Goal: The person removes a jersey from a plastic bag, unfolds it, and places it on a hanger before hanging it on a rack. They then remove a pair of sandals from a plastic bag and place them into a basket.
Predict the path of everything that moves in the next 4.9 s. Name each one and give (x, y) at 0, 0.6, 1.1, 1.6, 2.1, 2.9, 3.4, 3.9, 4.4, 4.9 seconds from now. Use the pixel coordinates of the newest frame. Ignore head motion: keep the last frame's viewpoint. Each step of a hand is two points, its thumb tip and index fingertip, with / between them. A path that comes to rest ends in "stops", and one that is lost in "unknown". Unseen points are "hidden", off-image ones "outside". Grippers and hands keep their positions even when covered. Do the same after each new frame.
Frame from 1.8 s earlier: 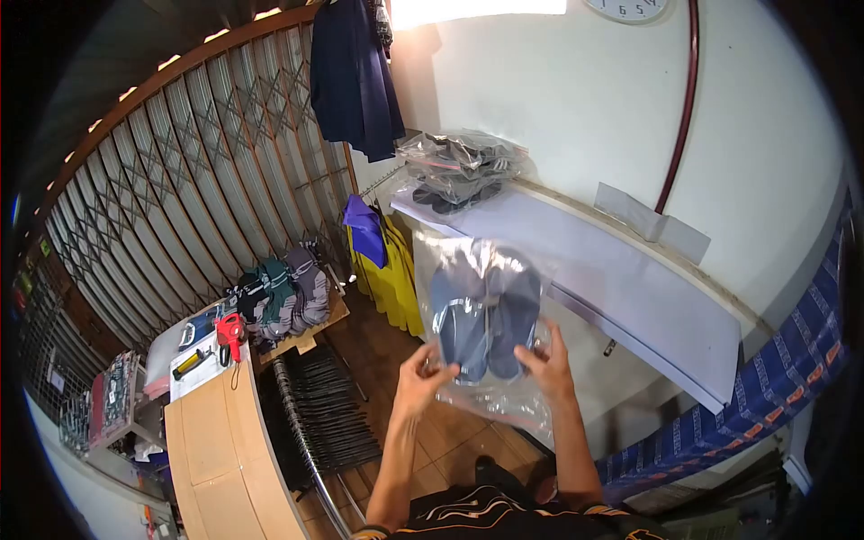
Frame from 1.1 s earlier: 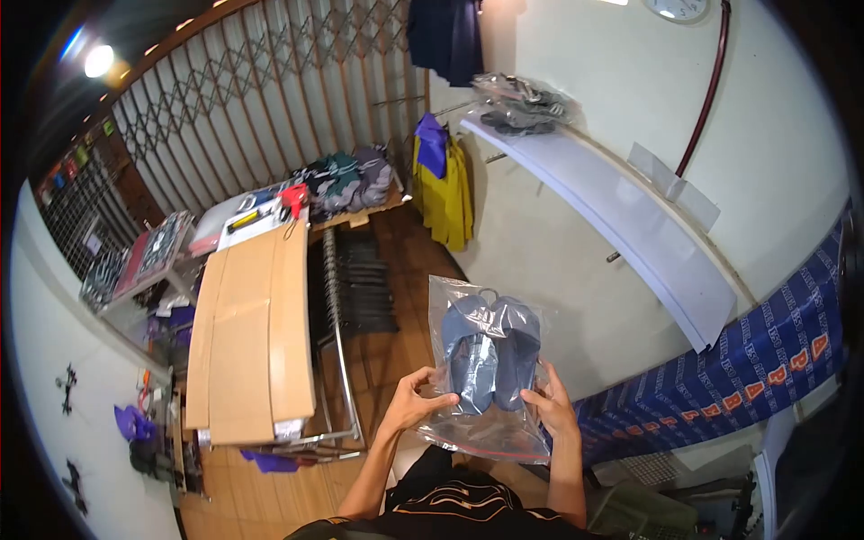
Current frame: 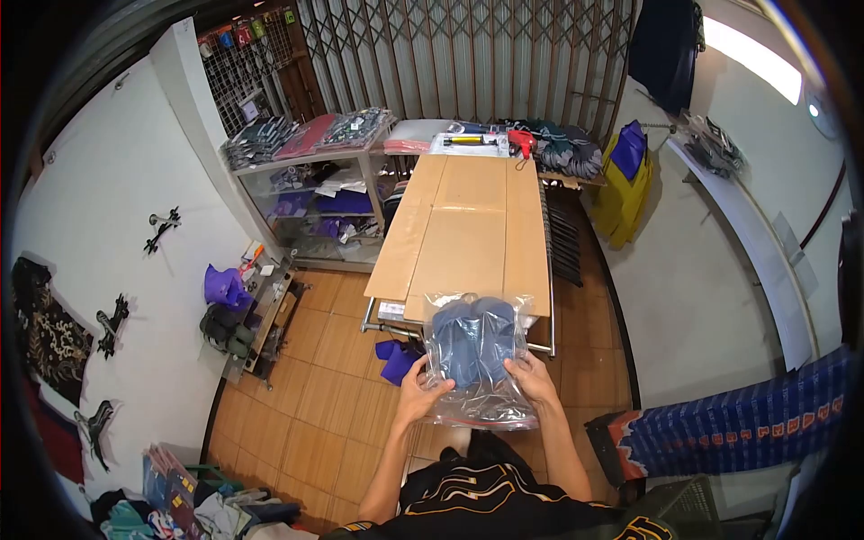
pair of blue slide sandals: (475, 342) (456, 259) (462, 226) stops
clear plastic bag: (477, 359) (460, 279) (464, 248) (466, 253) (464, 251) (463, 251) (462, 249) (463, 247) (463, 247) (458, 241)
left hand: (453, 382)/(434, 357) (442, 294)/(422, 265) (447, 254)/(427, 231) (409, 279)/(402, 263) (474, 289)/(480, 276) (485, 281)/(486, 272) (480, 279)/(480, 269) (460, 253)/(458, 247) (434, 277)/(436, 267) (437, 203)/(437, 194)
right hand: (504, 360)/(508, 351) (480, 290)/(497, 277) (482, 250)/(501, 246) (501, 295)/(502, 298) (498, 296)/(495, 296) (493, 295)/(490, 296) (490, 295)/(493, 298) (479, 296)/(495, 298) (456, 291)/(454, 296) (457, 294)/(455, 299)

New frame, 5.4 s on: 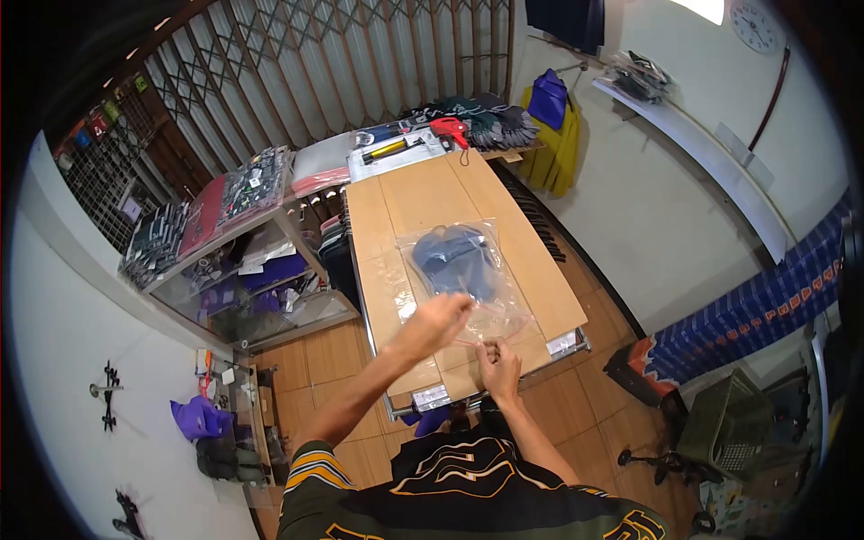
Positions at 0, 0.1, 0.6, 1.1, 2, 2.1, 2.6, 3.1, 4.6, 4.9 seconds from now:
pair of blue slide sandals: (452, 263) (452, 263) (453, 261) (464, 275) (486, 316) (487, 314) (502, 317) stops
clear plastic bag: (462, 282) (463, 283) (465, 284) (478, 300) (399, 242) (374, 230) (195, 324) (218, 393) (266, 187) (271, 151)
left hand: (465, 316)/(466, 303) (472, 333)/(474, 317) (448, 320)/(441, 298) (435, 220)/(425, 216) (333, 165)/(332, 172) (310, 166)/(307, 174) (170, 331)/(166, 327) (185, 363)/(181, 358) (251, 235)/(252, 234) (257, 204)/(262, 201)
right hand: (480, 342)/(484, 347) (468, 334)/(474, 328) (442, 276)/(447, 254) (464, 296)/(467, 279) (480, 335)/(488, 318) (476, 334)/(487, 317) (359, 373)/(370, 361) (241, 322)/(243, 318) (287, 139)/(291, 136) (297, 105)/(300, 103)

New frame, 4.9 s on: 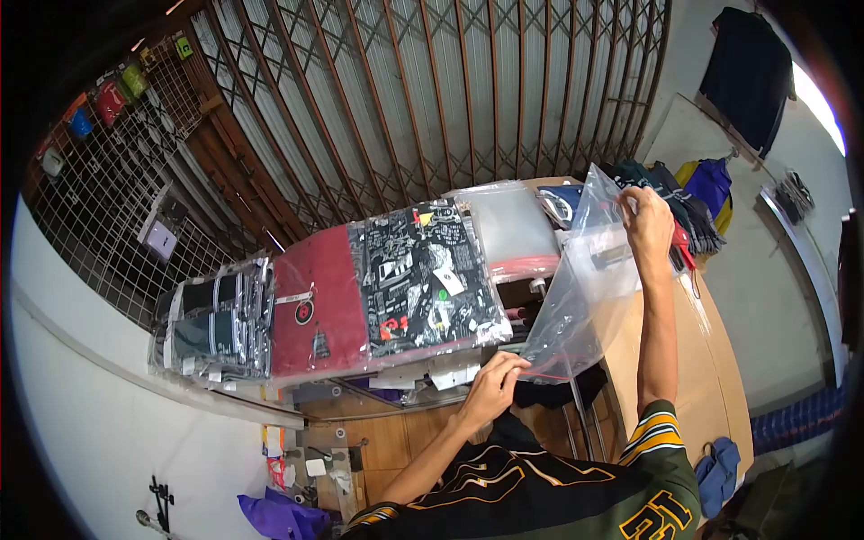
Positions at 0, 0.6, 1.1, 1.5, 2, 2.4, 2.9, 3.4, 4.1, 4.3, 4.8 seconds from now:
clear plastic bag: (581, 286) (518, 206) (507, 218) (505, 222) (505, 222) (502, 226) (505, 225) (510, 234) stops
left hand: (517, 370)/(525, 364) (520, 250)/(510, 241) (521, 249)/(498, 235) (510, 283)/(499, 256) (519, 281)/(515, 253) (516, 283)/(504, 258) (522, 288)/(509, 274) (541, 364)/(541, 339) (553, 517)/(559, 491) outside/(616, 536) outside
right hand: (623, 198)/(627, 196) (510, 149)/(506, 133) (517, 231)/(523, 212) (526, 221)/(530, 204) (522, 222)/(523, 205) (532, 239)/(535, 224) (535, 256)/(546, 241) (537, 367)/(541, 358) (568, 518)/(574, 511) outside outside

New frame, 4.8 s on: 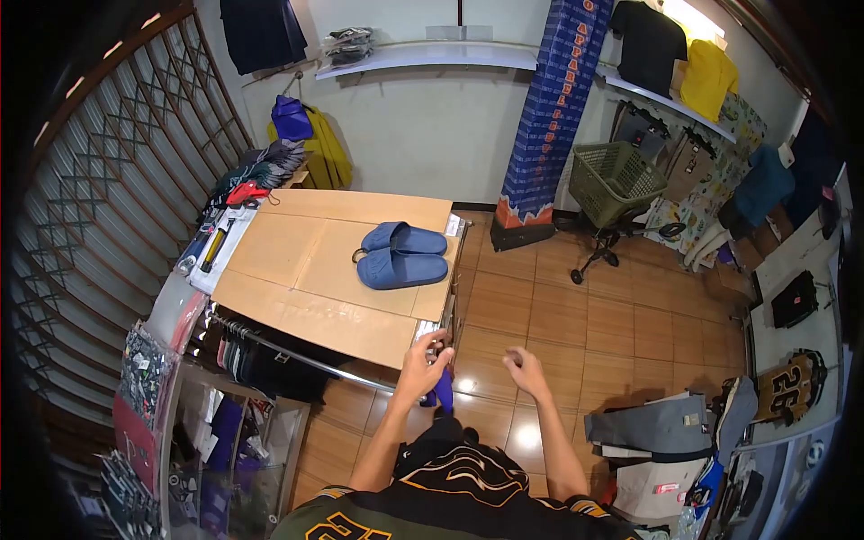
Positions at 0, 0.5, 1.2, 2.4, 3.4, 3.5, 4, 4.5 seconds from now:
pair of blue slide sandals: (401, 256) (400, 259) (441, 217) (619, 131) (622, 177) (618, 183) (610, 202) (610, 206)
left hand: (451, 351)/(445, 333) (432, 283)/(399, 288) (473, 219)/(440, 210) (628, 132)/(614, 117) (634, 167)/(623, 157) (631, 174)/(619, 165) (622, 191)/(610, 185) (626, 200)/(611, 199)
right hand: (504, 359)/(509, 350) (449, 242)/(450, 230) (492, 207)/(491, 202) (649, 133)/(648, 134) (645, 173)/(645, 177) (642, 177)/(642, 181) (630, 197)/(632, 199) (626, 200)/(628, 204)

